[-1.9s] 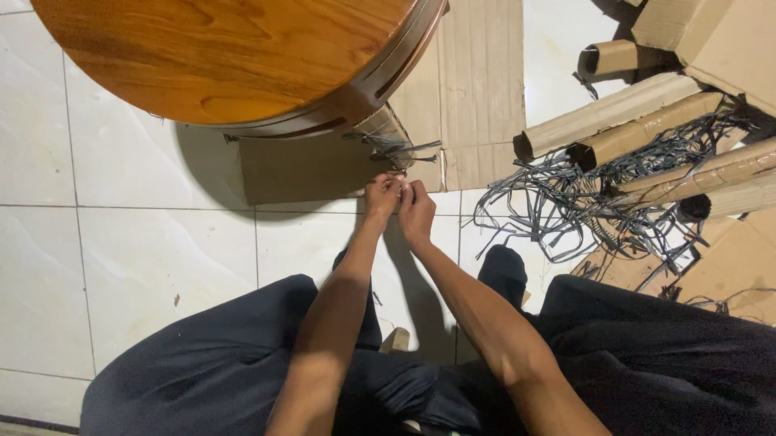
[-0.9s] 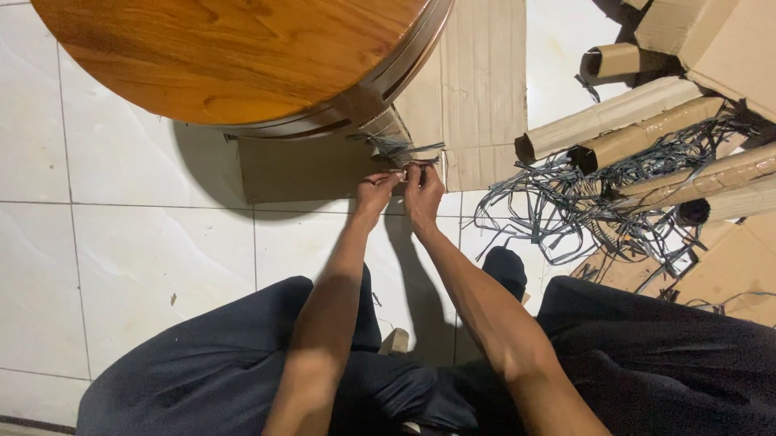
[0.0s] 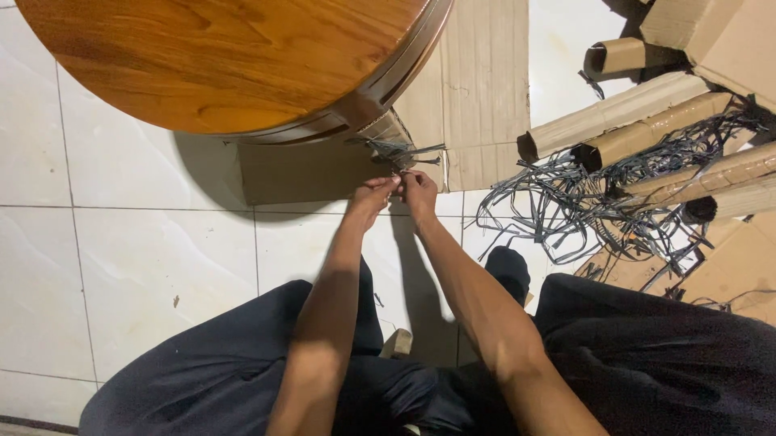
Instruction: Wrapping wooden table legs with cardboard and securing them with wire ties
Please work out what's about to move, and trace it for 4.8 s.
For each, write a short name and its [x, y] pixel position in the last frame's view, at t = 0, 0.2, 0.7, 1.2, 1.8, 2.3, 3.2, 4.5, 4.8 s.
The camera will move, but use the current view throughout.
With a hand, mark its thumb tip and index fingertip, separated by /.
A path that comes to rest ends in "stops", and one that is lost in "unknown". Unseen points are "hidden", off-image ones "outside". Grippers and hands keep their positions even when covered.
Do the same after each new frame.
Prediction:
left hand: [399, 183]/[393, 185] [394, 184]/[388, 183] [371, 177]/[371, 178] [372, 172]/[365, 166] [390, 172]/[382, 170] [391, 168]/[386, 171] [394, 175]/[391, 185] stops
right hand: [405, 175]/[403, 175] [409, 175]/[408, 173] [424, 166]/[424, 164] [423, 156]/[425, 155] [430, 152]/[433, 152] [409, 164]/[416, 160] [406, 175]/[403, 175] [401, 172]/[399, 172] [399, 176]/[399, 175]

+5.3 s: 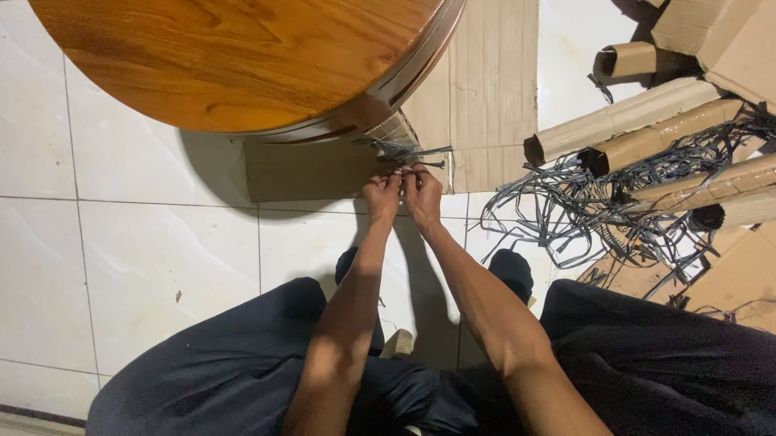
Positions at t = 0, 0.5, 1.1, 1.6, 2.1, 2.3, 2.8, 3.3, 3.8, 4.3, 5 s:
left hand: [398, 178]/[392, 183] [391, 178]/[390, 181] [382, 173]/[380, 177] [394, 181]/[375, 180] [395, 172]/[382, 169] [385, 169]/[380, 167] [388, 171]/[380, 165] [390, 168]/[383, 177] [396, 168]/[383, 177] [392, 174]/[388, 176] [389, 184]/[376, 180]
right hand: [408, 171]/[401, 177] [407, 172]/[403, 176] [424, 163]/[422, 164] [428, 161]/[425, 164] [409, 166]/[410, 166] [407, 165]/[411, 165] [413, 167]/[413, 165] [411, 167]/[412, 164] [417, 168]/[417, 165] [414, 152]/[416, 156] [442, 154]/[441, 157]

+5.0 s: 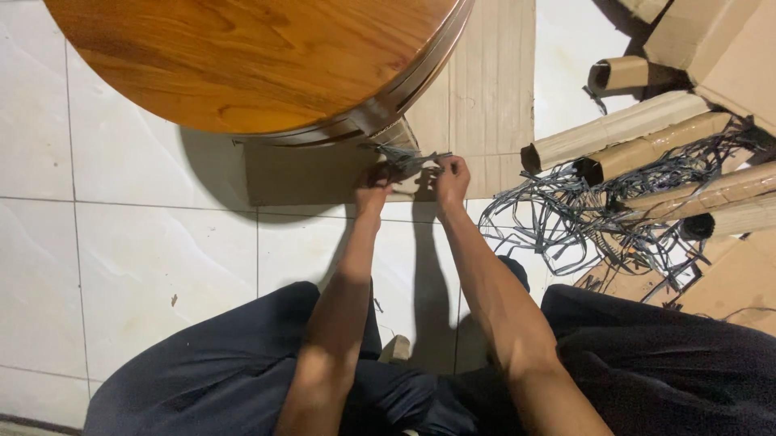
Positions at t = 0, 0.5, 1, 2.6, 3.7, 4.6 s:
round wooden table: [257, 48] [257, 48] [316, 13] outside outside outside
black tie string: [409, 165] [419, 213] [419, 213] [419, 213] hidden hidden
flat cardboard sheet: [446, 125] [446, 125] [446, 125] [404, 179] [422, 232] [422, 232]
left hand: [391, 186]/[378, 183] [217, 191]/[217, 176] [289, 140]/[237, 161] [212, 73]/[149, 70] [115, 50]/[133, 28] [159, 74]/[147, 53]
right hand: [443, 158]/[442, 161] [513, 55]/[492, 45] [483, 65]/[462, 63] outside [420, 49]/outside [411, 47]/outside

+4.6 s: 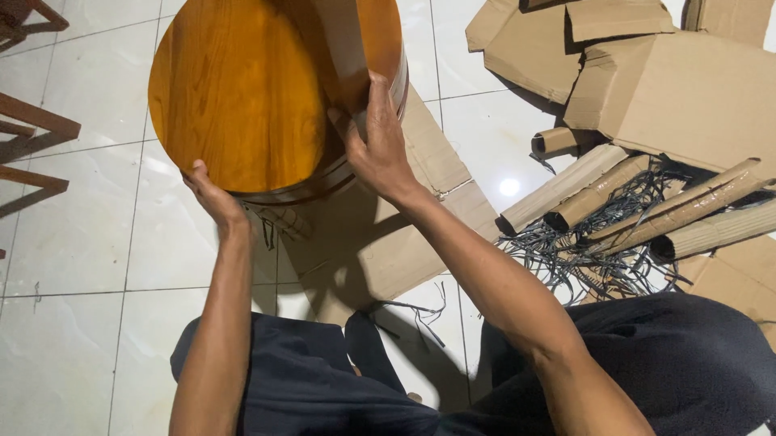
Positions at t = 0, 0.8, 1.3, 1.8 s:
left hand: [200, 168]/[190, 159] [229, 177]/[188, 178] [220, 170]/[183, 171] [213, 176]/[185, 162]
right hand: [351, 120]/[359, 67] [351, 121]/[354, 68] [355, 134]/[360, 85] [328, 173]/[339, 127]

